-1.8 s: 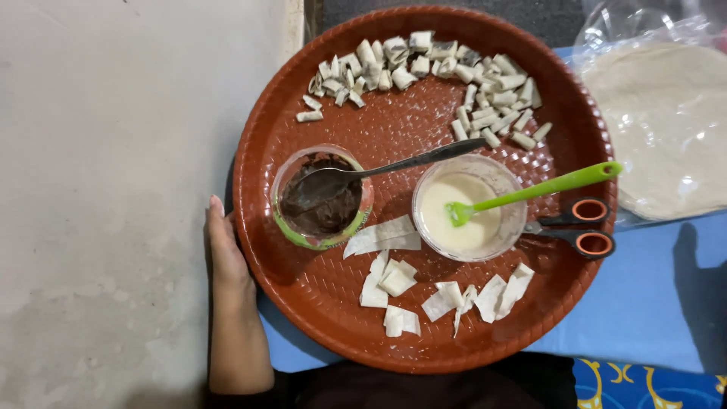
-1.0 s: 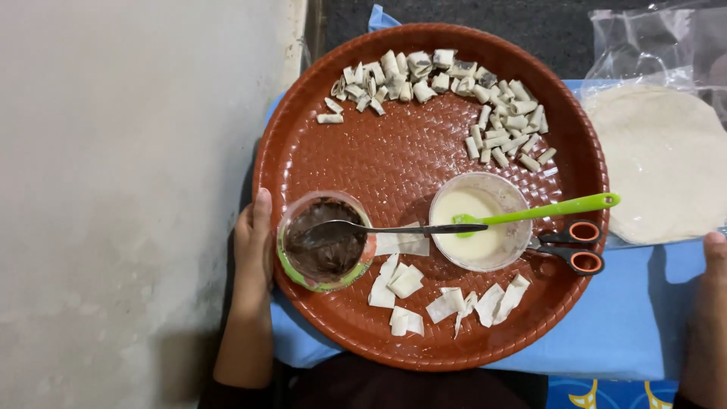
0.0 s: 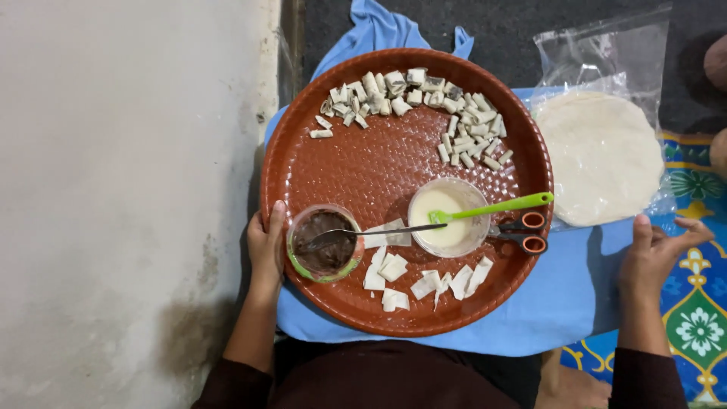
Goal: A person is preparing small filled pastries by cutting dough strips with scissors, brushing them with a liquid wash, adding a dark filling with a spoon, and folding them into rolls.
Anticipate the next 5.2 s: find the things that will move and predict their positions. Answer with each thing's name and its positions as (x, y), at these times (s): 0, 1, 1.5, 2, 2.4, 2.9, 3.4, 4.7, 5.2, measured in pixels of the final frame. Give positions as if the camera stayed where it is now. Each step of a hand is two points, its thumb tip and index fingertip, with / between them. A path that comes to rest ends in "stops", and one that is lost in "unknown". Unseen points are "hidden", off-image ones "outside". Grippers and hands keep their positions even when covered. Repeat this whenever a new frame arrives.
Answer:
round red-brown tray: (407, 192) (389, 193) stops
small table with blue cloth: (460, 219) (439, 218) stops
cup of dark chocolate filling: (325, 243) (313, 263) (308, 256) (317, 189) (325, 183) (322, 183) (324, 175) (295, 187) (295, 187)
metal spoon: (375, 233) (375, 233) (375, 233) (375, 233) (375, 233) (391, 156) (375, 143) (351, 156) (349, 162)
clear cup of white wash: (449, 218) (449, 218) (442, 226) (437, 184) (424, 195) stops
left hand: (278, 206)/(282, 208) (320, 296)/(286, 236) (340, 285)/(291, 226) (357, 210)/(305, 164) (361, 210)/(313, 172) (365, 200)/(316, 149) (338, 211)/(335, 132) (379, 238)/(370, 212) (375, 235)/(375, 225)
right hand: (643, 217)/(678, 219) (512, 244)/(514, 232) (487, 224)/(486, 216) (482, 185)/(483, 179) (448, 155)/(452, 127) (418, 141)/(411, 141) (397, 134)/(378, 130) (389, 157)/(379, 134) (372, 167)/(361, 156)

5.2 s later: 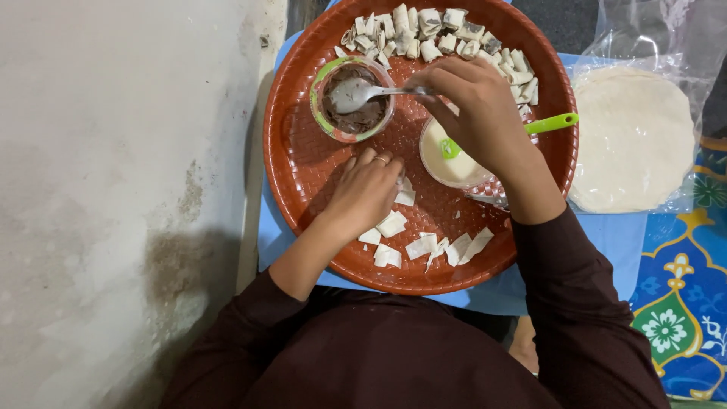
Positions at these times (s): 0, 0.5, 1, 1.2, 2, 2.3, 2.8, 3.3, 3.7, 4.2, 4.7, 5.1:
metal spoon: (395, 91) (397, 94) (518, 98) (502, 131) (516, 138) (528, 135) (521, 144) (505, 156) (502, 160) (492, 165) (493, 166) (509, 162)
long white dough strip: (403, 184) (398, 166) (388, 161) (399, 164) (409, 183) (412, 183) (411, 182) (403, 183) (405, 188) (408, 201) (405, 203) (405, 183)
left hand: (394, 182)/(395, 173) (396, 179)/(403, 153) (384, 166)/(384, 150) (394, 171)/(396, 148) (407, 186)/(418, 168) (406, 188)/(417, 168) (403, 188)/(413, 172) (398, 176)/(403, 163) (403, 181)/(409, 168) (410, 187)/(420, 177) (408, 188)/(421, 183) (397, 178)/(407, 170)
right hand: (416, 102)/(409, 86) (410, 110)/(409, 102) (588, 73)/(561, 83) (562, 109)/(540, 116) (571, 109)/(555, 120) (582, 107)/(568, 115) (586, 137)/(572, 139) (571, 151)/(556, 154) (566, 157)/(557, 156) (549, 156)/(546, 151) (551, 155)/(547, 147) (571, 152)/(567, 146)

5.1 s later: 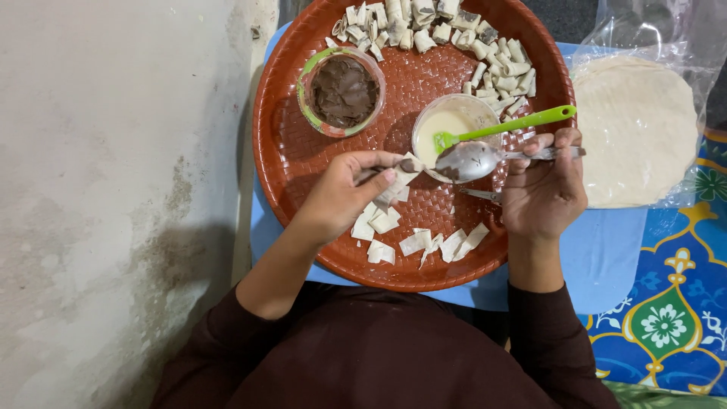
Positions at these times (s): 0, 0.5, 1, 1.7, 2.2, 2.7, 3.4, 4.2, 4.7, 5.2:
metal spoon: (509, 157) (491, 164) (493, 165) (508, 147) (410, 67) (393, 76) stops
long white dough strip: (401, 178) (398, 183) (398, 182) (400, 174) (395, 169) (405, 170) (417, 186) (417, 190) (413, 190) (417, 182)
left hand: (393, 174)/(404, 165) (393, 176)/(404, 164) (394, 176)/(404, 161) (393, 174)/(402, 158) (388, 173)/(393, 154) (402, 173)/(401, 150) (412, 177)/(411, 162) (405, 174)/(411, 155) (415, 183)/(416, 167) (410, 189)/(409, 152)
right hand: (573, 148)/(569, 141) (558, 162)/(558, 157) (559, 162)/(558, 158) (579, 147)/(569, 142) (458, 59)/(452, 59) (465, 120)/(510, 89) (423, 177)/(427, 165) (428, 181)/(428, 175) (425, 182)/(425, 176) (416, 184)/(418, 172)

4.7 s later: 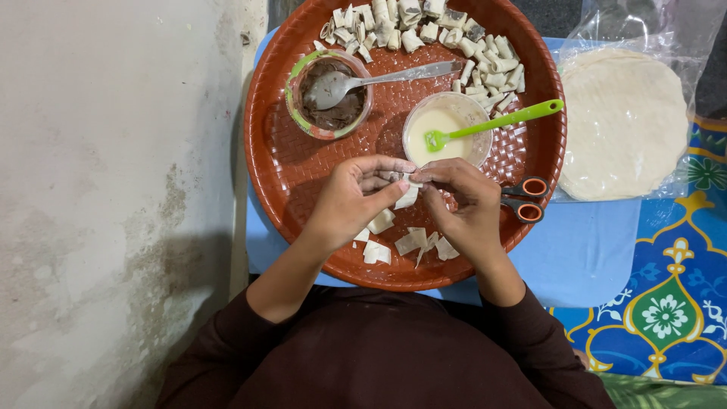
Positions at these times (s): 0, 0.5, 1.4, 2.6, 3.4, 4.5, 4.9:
long white dough strip: (408, 191) (411, 183) (406, 196) (406, 190) (404, 185) (406, 177) (408, 175)
left hand: (409, 185)/(410, 168) (405, 190)/(403, 153) (404, 186)/(401, 149) (403, 186)/(393, 148) (405, 183)/(388, 142) stops

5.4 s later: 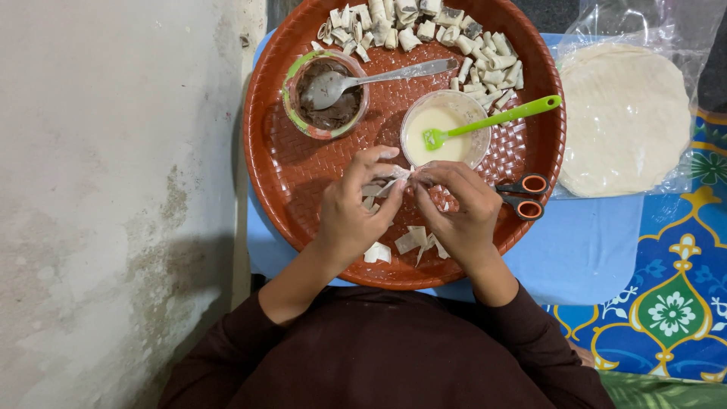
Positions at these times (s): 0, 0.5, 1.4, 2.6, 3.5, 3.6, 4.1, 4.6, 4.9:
green silicone brush: (492, 120) (492, 120) (492, 120) (492, 120) (492, 120) (492, 120) (497, 129) (504, 141) (503, 142)
long white dough strip: (403, 176) (407, 182) (411, 182) (411, 192) (424, 167) (422, 162) (405, 155) stops
left hand: (399, 183)/(392, 148) (400, 188)/(395, 155) (402, 174)/(411, 168) (403, 178)/(404, 171) (420, 176)/(417, 153) (421, 173)/(420, 150) (400, 156)/(406, 142) (405, 160)/(400, 145) (403, 159)/(396, 140)
right hand: (417, 178)/(420, 179) (418, 176)/(425, 170) (417, 177)/(425, 170) (414, 189)/(416, 179) (433, 171)/(441, 130) (463, 141)/(485, 123) (512, 118)/(508, 110) (559, 129)/(552, 127) (542, 124)/(537, 122)

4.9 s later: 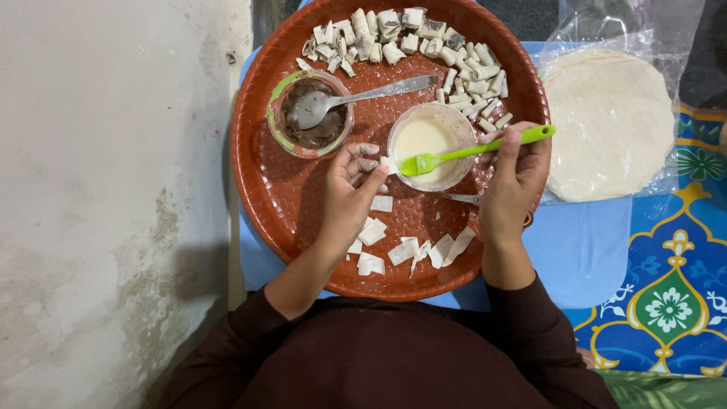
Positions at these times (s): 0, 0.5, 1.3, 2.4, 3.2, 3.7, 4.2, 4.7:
long white dough strip: (389, 165) (386, 163) (415, 146) (432, 148) stops
left hand: (385, 168)/(377, 149) (382, 167)/(375, 148) (414, 148)/(409, 136) (427, 148)/(413, 126) (432, 155)/(421, 126) stops
right hand: (517, 128)/(513, 126) (529, 133)/(525, 128) (431, 159)/(469, 143) (437, 154)/(486, 125) (441, 153)/(487, 122) (438, 155)/(489, 122) (441, 153)/(490, 122) (437, 158)/(490, 123)

